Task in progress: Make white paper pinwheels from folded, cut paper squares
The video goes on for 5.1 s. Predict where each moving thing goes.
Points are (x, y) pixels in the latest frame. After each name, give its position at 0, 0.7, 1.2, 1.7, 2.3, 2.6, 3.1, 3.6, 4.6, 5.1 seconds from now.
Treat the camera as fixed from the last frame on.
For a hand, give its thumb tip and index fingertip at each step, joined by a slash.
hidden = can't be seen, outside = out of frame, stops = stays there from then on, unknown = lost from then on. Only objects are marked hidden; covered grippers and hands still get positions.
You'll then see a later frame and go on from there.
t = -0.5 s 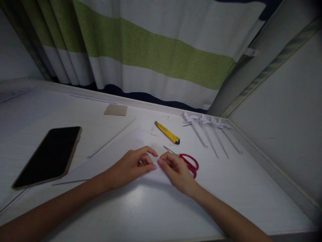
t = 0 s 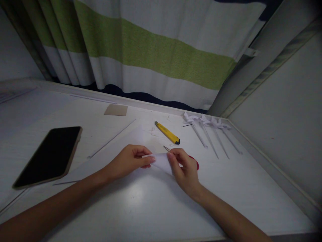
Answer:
small folded white paper triangle: (162, 163) (150, 162) (148, 163) (147, 169) (151, 162) (153, 163) (152, 164) stops
left hand: (156, 159)/(154, 161) (149, 145)/(147, 143) (155, 157)/(153, 158) (156, 166)/(153, 169) (155, 170)/(152, 175) (154, 175)/(153, 177) (151, 173)/(148, 179) (152, 177)/(149, 179) (146, 180)/(138, 179) (146, 183)/(136, 179)
right hand: (170, 156)/(168, 158) (161, 161)/(161, 163) (159, 162)/(159, 166) (153, 173)/(155, 177) (155, 166)/(157, 172) (156, 167)/(154, 170) (154, 168)/(154, 171) (154, 173)/(152, 168) (154, 169)/(154, 167) (154, 169)/(154, 169)

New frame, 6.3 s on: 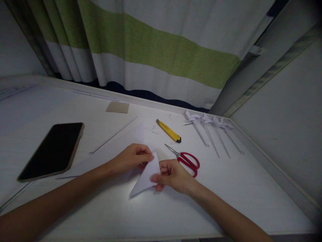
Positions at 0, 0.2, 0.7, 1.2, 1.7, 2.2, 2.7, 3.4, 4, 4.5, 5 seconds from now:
small folded white paper triangle: (147, 176) (147, 176) (153, 164) (155, 163) (157, 175) (162, 173) (155, 157) (149, 150) (147, 148) (165, 142) (141, 143)
red-handled scissors: (184, 158) (184, 158) (184, 158) (184, 158) (184, 158) (184, 158) (184, 158) (182, 159) (179, 147) (190, 148) (173, 160)
left hand: (156, 157)/(152, 162) (155, 154)/(152, 162) (157, 155)/(151, 165) (158, 154)/(151, 164) (161, 163)/(157, 171) (163, 166)/(153, 178) (157, 154)/(152, 166) (159, 152)/(156, 169) (156, 155)/(146, 140) (157, 153)/(151, 149) (153, 147)/(152, 163)
right hand: (151, 181)/(151, 178) (150, 182)/(152, 178) (154, 171)/(156, 168) (156, 169)/(158, 167) (162, 157)/(163, 160) (165, 153)/(166, 158) (159, 164)/(161, 165) (185, 164)/(187, 162) (168, 155)/(169, 146) (171, 154)/(178, 149) (164, 164)/(162, 159)

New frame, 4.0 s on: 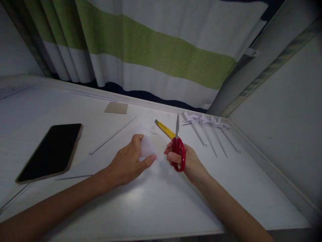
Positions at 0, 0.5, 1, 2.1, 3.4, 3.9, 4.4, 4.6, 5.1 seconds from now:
small folded white paper triangle: (147, 149) (164, 142) (141, 143) (132, 141) (131, 140) (131, 140) (131, 142) (136, 145) (136, 147)
red-handled scissors: (178, 147) (188, 148) (172, 160) (169, 176) stops
left hand: (155, 155)/(145, 140) (156, 153)/(150, 149) (152, 147)/(152, 163) (146, 140)/(150, 161) (146, 141)/(149, 158) (146, 141)/(150, 158) (146, 142)/(150, 162) (149, 146)/(151, 167) (149, 148)/(151, 170)
right hand: (167, 155)/(169, 146) (170, 154)/(177, 149) (163, 163)/(161, 159) (167, 175)/(154, 184) (165, 175)/(157, 184) (164, 174)/(157, 187) (164, 175)/(158, 187) (166, 177)/(157, 188) (163, 175)/(158, 189)

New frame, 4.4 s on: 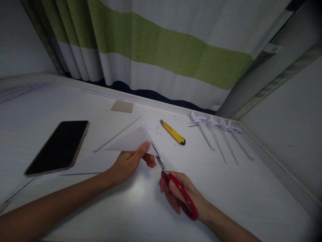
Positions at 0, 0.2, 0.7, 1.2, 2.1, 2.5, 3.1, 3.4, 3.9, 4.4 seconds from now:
small folded white paper triangle: (134, 142) (138, 146) (139, 148) (139, 147) (139, 147) (140, 148) (140, 148) (140, 148) (142, 150) (142, 150)
left hand: (150, 143)/(153, 165) (152, 147)/(153, 170) (153, 150)/(154, 173) (153, 148)/(153, 173) (153, 149)/(155, 173) (154, 151)/(153, 176) (154, 151)/(154, 178) (155, 151)/(154, 178) (155, 153)/(154, 182) (156, 154)/(154, 181)
right hand: (167, 181)/(160, 193) (169, 183)/(159, 193) (166, 180)/(160, 195) (166, 180)/(168, 196) (164, 183)/(164, 195) (166, 184)/(161, 195) (163, 186)/(164, 197) (164, 185)/(162, 195) (162, 183)/(157, 192) (162, 184)/(156, 192)

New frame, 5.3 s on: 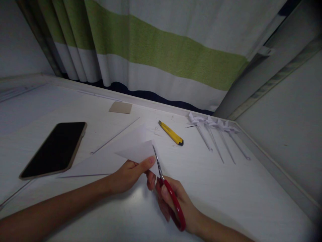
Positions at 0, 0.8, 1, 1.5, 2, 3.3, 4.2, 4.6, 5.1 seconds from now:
small folded white paper triangle: (141, 155) (143, 157) (143, 157) (144, 158) (144, 159) (150, 158) (154, 158) (156, 162) (159, 170)
red-handled scissors: (166, 185) (166, 185) (166, 186) (167, 185) (166, 184) (174, 152) (174, 157) (174, 155) (176, 155)
left hand: (155, 157)/(150, 187) (156, 160)/(150, 190) (156, 161)/(150, 191) (158, 163)/(150, 194) (157, 163)/(150, 196) (159, 167)/(158, 162) (157, 161)/(157, 158) (159, 160)/(160, 157) (161, 164)/(163, 162)
right hand: (160, 186)/(152, 191) (161, 186)/(150, 192) (161, 186)/(150, 192) (162, 185)/(150, 196) (161, 186)/(150, 195) (174, 158)/(174, 152) (175, 156)/(175, 156) (171, 160)/(171, 148) (169, 171)/(164, 162)

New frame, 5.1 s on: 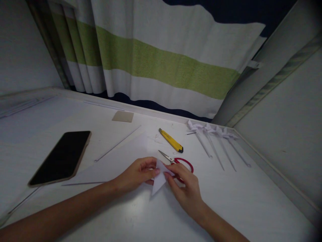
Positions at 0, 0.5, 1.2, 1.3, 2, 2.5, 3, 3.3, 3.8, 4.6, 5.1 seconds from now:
small folded white paper triangle: (160, 177) (162, 173) (161, 179) (160, 178) (162, 174) (161, 177) (160, 182) (160, 183) (161, 184) (156, 170) (156, 171)
left hand: (162, 171)/(164, 168) (163, 175)/(167, 169) (160, 171)/(164, 169) (160, 170)/(164, 168) (161, 172)/(160, 170) (161, 176)/(162, 174) (161, 179)/(162, 179) (162, 180)/(163, 183) (164, 183)/(158, 196) (158, 171)/(151, 182) (156, 165)/(152, 174)
right hand: (169, 177)/(164, 169) (174, 178)/(164, 173) (168, 174)/(165, 169) (169, 175)/(164, 171) (171, 176)/(165, 167) (163, 174)/(164, 175) (162, 175)/(164, 179) (162, 175)/(164, 180) (163, 175)/(162, 181) (174, 168)/(178, 172) (182, 166)/(183, 163)

